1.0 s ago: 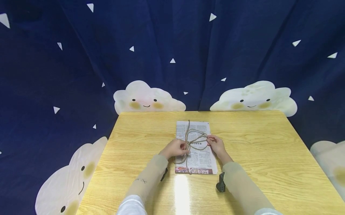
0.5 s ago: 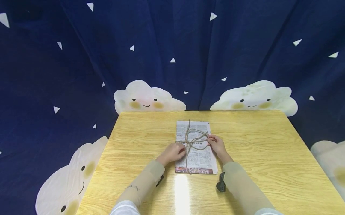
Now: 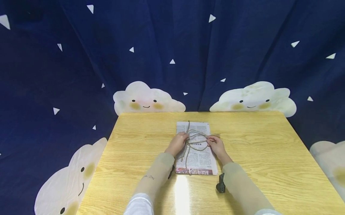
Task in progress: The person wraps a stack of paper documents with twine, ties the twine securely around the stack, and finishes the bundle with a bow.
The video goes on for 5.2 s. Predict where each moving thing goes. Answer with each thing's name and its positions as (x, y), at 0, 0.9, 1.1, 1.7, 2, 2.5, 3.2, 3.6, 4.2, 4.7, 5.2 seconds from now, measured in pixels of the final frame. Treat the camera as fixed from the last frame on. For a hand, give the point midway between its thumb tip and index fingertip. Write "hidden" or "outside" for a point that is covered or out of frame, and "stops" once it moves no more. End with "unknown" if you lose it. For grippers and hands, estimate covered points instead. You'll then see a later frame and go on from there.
left hand: (190, 137) (189, 135) (187, 142) (187, 147) (187, 146) (180, 143) (166, 139) (156, 138) (151, 144) (157, 142) (181, 145)
right hand: (209, 139) (210, 138) (212, 135) (212, 138) (214, 139) (227, 136) (249, 137) (258, 140) (256, 150) (247, 143) (210, 143)

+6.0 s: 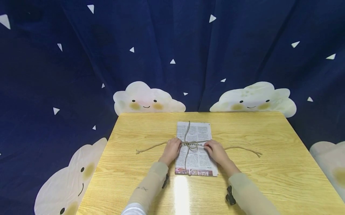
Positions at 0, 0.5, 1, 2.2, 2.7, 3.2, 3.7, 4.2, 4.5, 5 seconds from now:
left hand: (183, 145) (176, 139) (170, 139) (166, 144) (183, 144) (187, 146) (186, 149) (183, 149) (184, 144) (181, 144)
right hand: (205, 146) (211, 142) (218, 142) (221, 147) (214, 145) (212, 150) (210, 148) (209, 147) (209, 145) (212, 144)

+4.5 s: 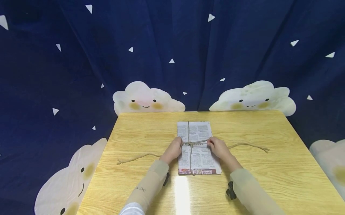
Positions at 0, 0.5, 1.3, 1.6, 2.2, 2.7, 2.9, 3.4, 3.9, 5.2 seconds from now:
left hand: (184, 144) (180, 144) (177, 145) (177, 145) (177, 145) (175, 142) (178, 137) (189, 134) (189, 136) (192, 140)
right hand: (209, 144) (212, 144) (213, 145) (213, 146) (213, 147) (213, 149) stops

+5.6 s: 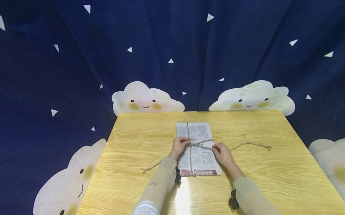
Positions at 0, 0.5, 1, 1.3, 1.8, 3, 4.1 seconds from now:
right hand: (216, 147) (241, 145) (238, 150) (237, 145) (225, 136) (204, 140) (214, 137)

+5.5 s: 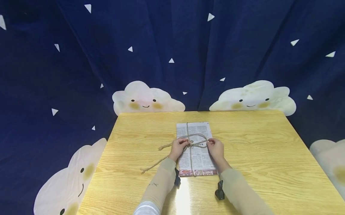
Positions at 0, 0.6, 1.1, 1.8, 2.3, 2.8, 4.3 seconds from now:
left hand: (191, 142) (191, 141) (191, 141) (192, 141) (192, 141) (185, 137) (176, 133)
right hand: (209, 141) (204, 142) (201, 143) (202, 140) (197, 140) stops

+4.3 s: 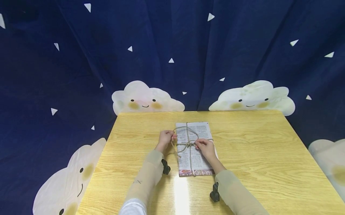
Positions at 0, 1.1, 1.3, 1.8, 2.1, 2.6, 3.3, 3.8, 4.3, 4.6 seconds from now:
left hand: (176, 133) (183, 145) (181, 140) (180, 136) (178, 139) (179, 142) (185, 147) (183, 136) (182, 138) (182, 142)

